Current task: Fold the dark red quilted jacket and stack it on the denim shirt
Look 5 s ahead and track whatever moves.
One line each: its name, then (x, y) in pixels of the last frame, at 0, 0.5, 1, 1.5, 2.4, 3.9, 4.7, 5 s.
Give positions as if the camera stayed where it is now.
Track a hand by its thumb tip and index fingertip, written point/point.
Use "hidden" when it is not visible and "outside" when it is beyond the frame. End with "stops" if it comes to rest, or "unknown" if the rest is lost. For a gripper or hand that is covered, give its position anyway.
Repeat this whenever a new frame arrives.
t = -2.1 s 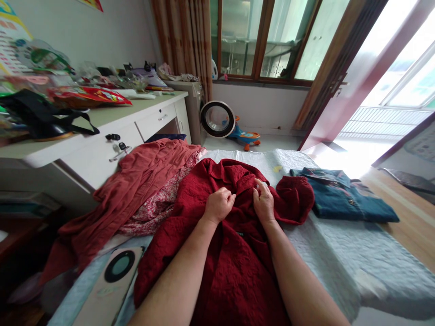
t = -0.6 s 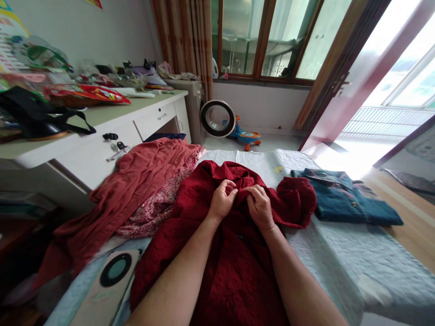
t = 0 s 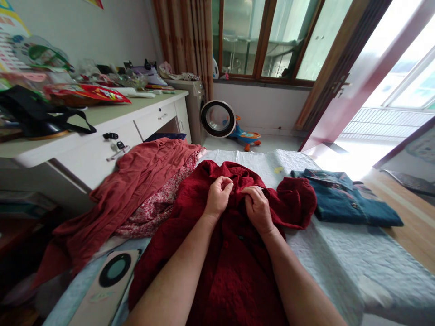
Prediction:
left hand: (233, 183)/(232, 183) (234, 183)/(234, 181) (243, 189)/(243, 189) (243, 192)/(241, 190) (236, 192)/(239, 192) (224, 187)/(227, 176) (242, 191)/(244, 191) (238, 189)/(242, 187)
right hand: (249, 195)/(241, 194) (246, 198)/(238, 196) (248, 195)/(242, 189) (245, 195)/(239, 188) (245, 195)/(238, 194) (257, 191)/(251, 188) (250, 194)/(245, 193) (250, 195)/(247, 193)

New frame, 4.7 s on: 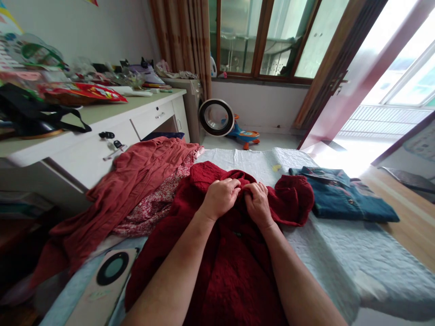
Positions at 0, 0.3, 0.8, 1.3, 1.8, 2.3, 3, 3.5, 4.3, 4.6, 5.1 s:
left hand: (239, 189)/(242, 189) (235, 187)/(239, 185) (234, 188)/(239, 183) (239, 189)/(239, 188) (237, 191)/(237, 191) (238, 193)/(238, 192) (239, 195)/(237, 196) (240, 200)/(235, 192) (238, 201)/(240, 197) (239, 198)/(242, 194) (238, 192)/(239, 194)
right hand: (247, 192)/(243, 190) (247, 192)/(244, 191) (245, 193)/(240, 192) (242, 194)/(239, 191) (241, 192)/(235, 189) (239, 194)/(234, 191) (242, 197)/(238, 195) (239, 195)/(237, 195) (240, 195)/(239, 197) (249, 194)/(241, 193) (242, 192)/(241, 196)

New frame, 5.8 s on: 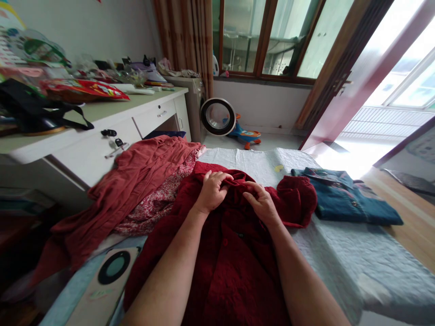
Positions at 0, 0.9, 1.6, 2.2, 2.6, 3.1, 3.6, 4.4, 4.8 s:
dark red quilted jacket: (232, 244) (233, 244) (232, 243) (235, 246) (230, 251) (233, 256) (231, 255) (233, 260) (228, 261)
left hand: (228, 184)/(234, 181) (236, 186)/(236, 190) (237, 192)/(240, 190) (241, 197)/(247, 200) (242, 221)/(241, 204) (228, 204)/(190, 172) (215, 202)/(210, 191) (210, 229)/(220, 217) (210, 235)/(208, 253)
right hand: (244, 193)/(243, 185) (246, 191)/(242, 191) (240, 196)/(236, 190) (257, 183)/(252, 184) (263, 179)/(261, 178) (257, 200)/(253, 198) (242, 204)/(240, 197) (254, 216)/(251, 201) (244, 228)/(245, 226)

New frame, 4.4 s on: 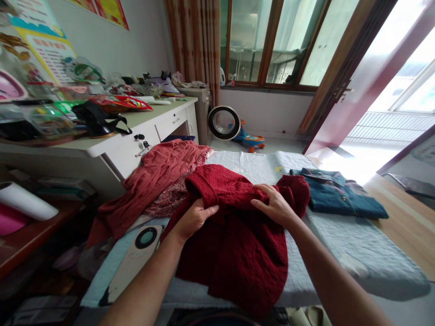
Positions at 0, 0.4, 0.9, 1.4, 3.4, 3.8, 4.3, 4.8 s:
dark red quilted jacket: (237, 231) (233, 232) (239, 233) (238, 230) (244, 226) (250, 230) (264, 203) (244, 218)
left hand: (220, 207)/(227, 200) (220, 211)/(218, 225) (229, 223)/(222, 204) (224, 240)/(223, 214) (210, 220)/(199, 206) (238, 240)/(208, 207) (230, 201)/(228, 172) (206, 185)/(210, 183)
right hand: (253, 201)/(252, 191) (245, 210)/(246, 209) (241, 218)/(235, 221) (218, 177)/(206, 172) unknown

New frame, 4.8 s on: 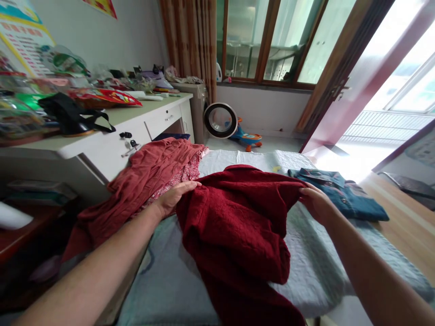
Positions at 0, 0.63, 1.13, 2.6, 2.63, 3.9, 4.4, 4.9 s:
dark red quilted jacket: (239, 225) (225, 197) (220, 196) (228, 185) (228, 185) (236, 190) (235, 191) (236, 187)
left hand: (198, 189)/(203, 187) (195, 150)/(203, 134) (213, 179)/(217, 172) (209, 202)/(209, 187) (209, 212)/(209, 189) (188, 183)/(189, 176) (220, 217)/(234, 204) (230, 193)/(231, 197)
right hand: (296, 188)/(292, 183) (291, 150)/(294, 141) unknown

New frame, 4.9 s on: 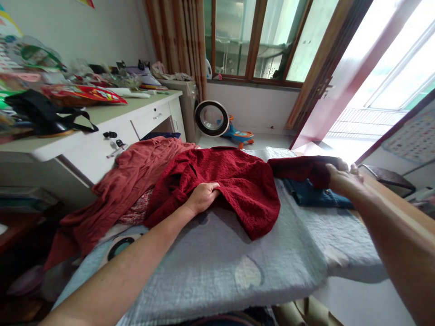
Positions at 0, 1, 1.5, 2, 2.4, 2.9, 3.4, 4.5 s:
dark red quilted jacket: (228, 184) (226, 184) (223, 187) (222, 195) (223, 199) (222, 202) stops
left hand: (221, 190)/(223, 194) (191, 201)/(200, 200) (201, 208)/(202, 211) (212, 267)/(222, 254) (215, 263)/(217, 260) (234, 285)/(230, 285) (227, 298)/(226, 297) (214, 218)/(213, 194)
right hand: (323, 176)/(321, 167) (272, 191)/(271, 180) (248, 222)/(244, 224) (246, 252)/(238, 244) (244, 272)/(233, 253) (260, 239)/(253, 237) (262, 273)/(240, 269) (259, 216)/(260, 209)

